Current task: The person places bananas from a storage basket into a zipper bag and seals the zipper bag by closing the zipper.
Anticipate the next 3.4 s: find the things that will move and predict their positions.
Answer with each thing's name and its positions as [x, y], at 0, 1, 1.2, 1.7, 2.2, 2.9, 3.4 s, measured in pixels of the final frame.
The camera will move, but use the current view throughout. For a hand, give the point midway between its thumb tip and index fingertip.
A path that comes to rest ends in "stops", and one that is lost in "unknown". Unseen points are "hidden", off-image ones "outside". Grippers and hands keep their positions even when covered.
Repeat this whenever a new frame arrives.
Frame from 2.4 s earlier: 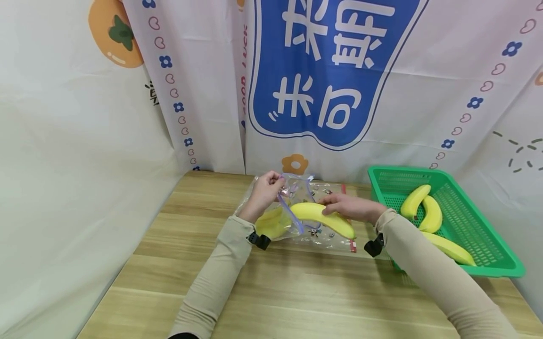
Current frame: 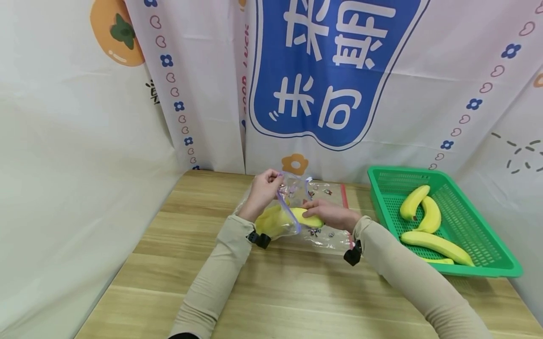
yellow banana: [294, 216] [283, 216] [281, 216] [275, 216] stops
right hand: [293, 214] [290, 215] [290, 216] [289, 218] [288, 221] [328, 195] [364, 193]

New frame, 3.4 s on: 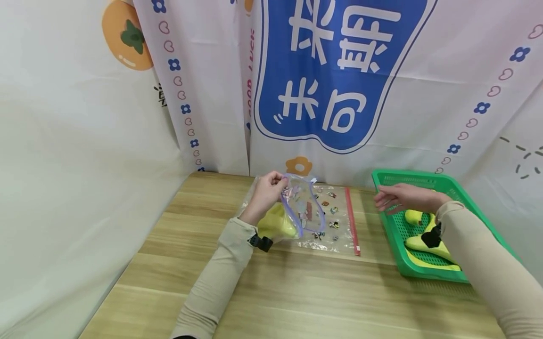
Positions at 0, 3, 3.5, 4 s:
long yellow banana with green tip: [429, 245] [441, 251] [441, 251] [438, 245]
right hand: [368, 196] [430, 242] [435, 247] [428, 240]

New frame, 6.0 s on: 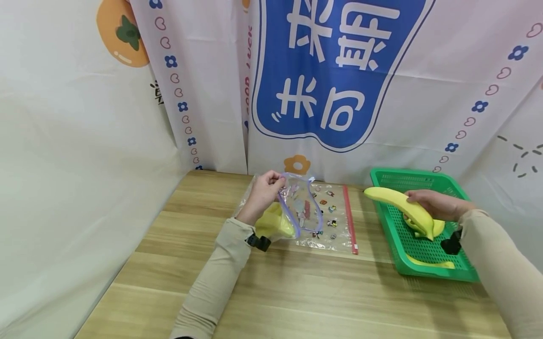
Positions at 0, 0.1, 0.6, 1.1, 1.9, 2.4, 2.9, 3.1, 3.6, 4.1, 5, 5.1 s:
long yellow banana with green tip: hidden [402, 204] [380, 203] [357, 209] [321, 214] [308, 212] [296, 213] [291, 214] [280, 215] [278, 213] [273, 210] [272, 209]
left hand: [278, 181] [278, 180] [279, 181] [279, 181] [278, 181] [278, 180] [277, 180] [277, 180] [277, 179] [278, 180] [266, 163] [265, 165]

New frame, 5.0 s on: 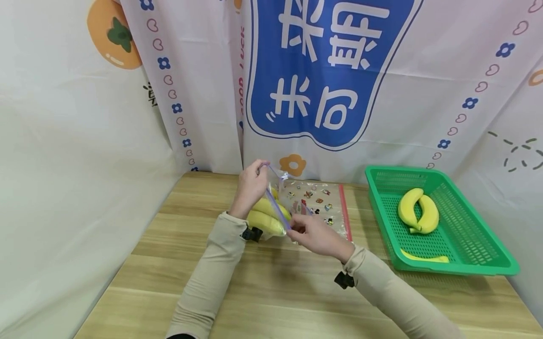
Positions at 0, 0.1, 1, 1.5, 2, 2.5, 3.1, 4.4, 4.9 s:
clear zipper bag with purple zip: [273, 205] [273, 206] [277, 205] [293, 200] [303, 200] [307, 201] [310, 205] stops
left hand: [260, 163] [260, 165] [246, 155] [253, 163] [258, 167] [254, 167] [259, 173] [266, 173] [268, 172]
right hand: [280, 232] [282, 229] [304, 195] [317, 179] [326, 174] [343, 170] [346, 168] [290, 170] [274, 171]

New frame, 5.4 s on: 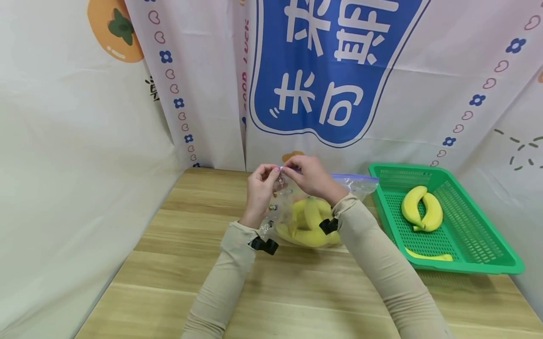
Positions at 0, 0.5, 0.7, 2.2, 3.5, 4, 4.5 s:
right hand: [275, 171] [279, 172] [285, 172] [313, 177] [336, 180] [342, 181] [349, 182]

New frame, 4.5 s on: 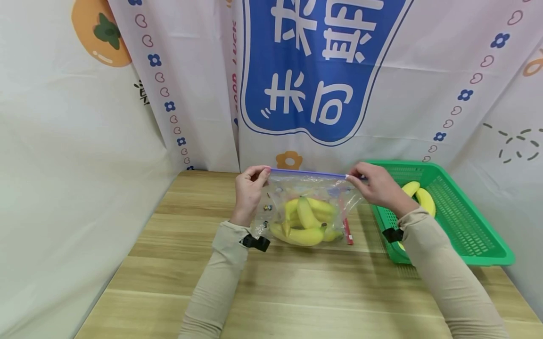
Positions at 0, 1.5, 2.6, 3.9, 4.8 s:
clear zipper bag with purple zip: [307, 207] [309, 207] [306, 201] [223, 176] [212, 175]
left hand: [263, 169] [261, 171] [265, 175] [182, 143] [169, 146]
right hand: [340, 180] [361, 179] [355, 179] [263, 158] [243, 150]

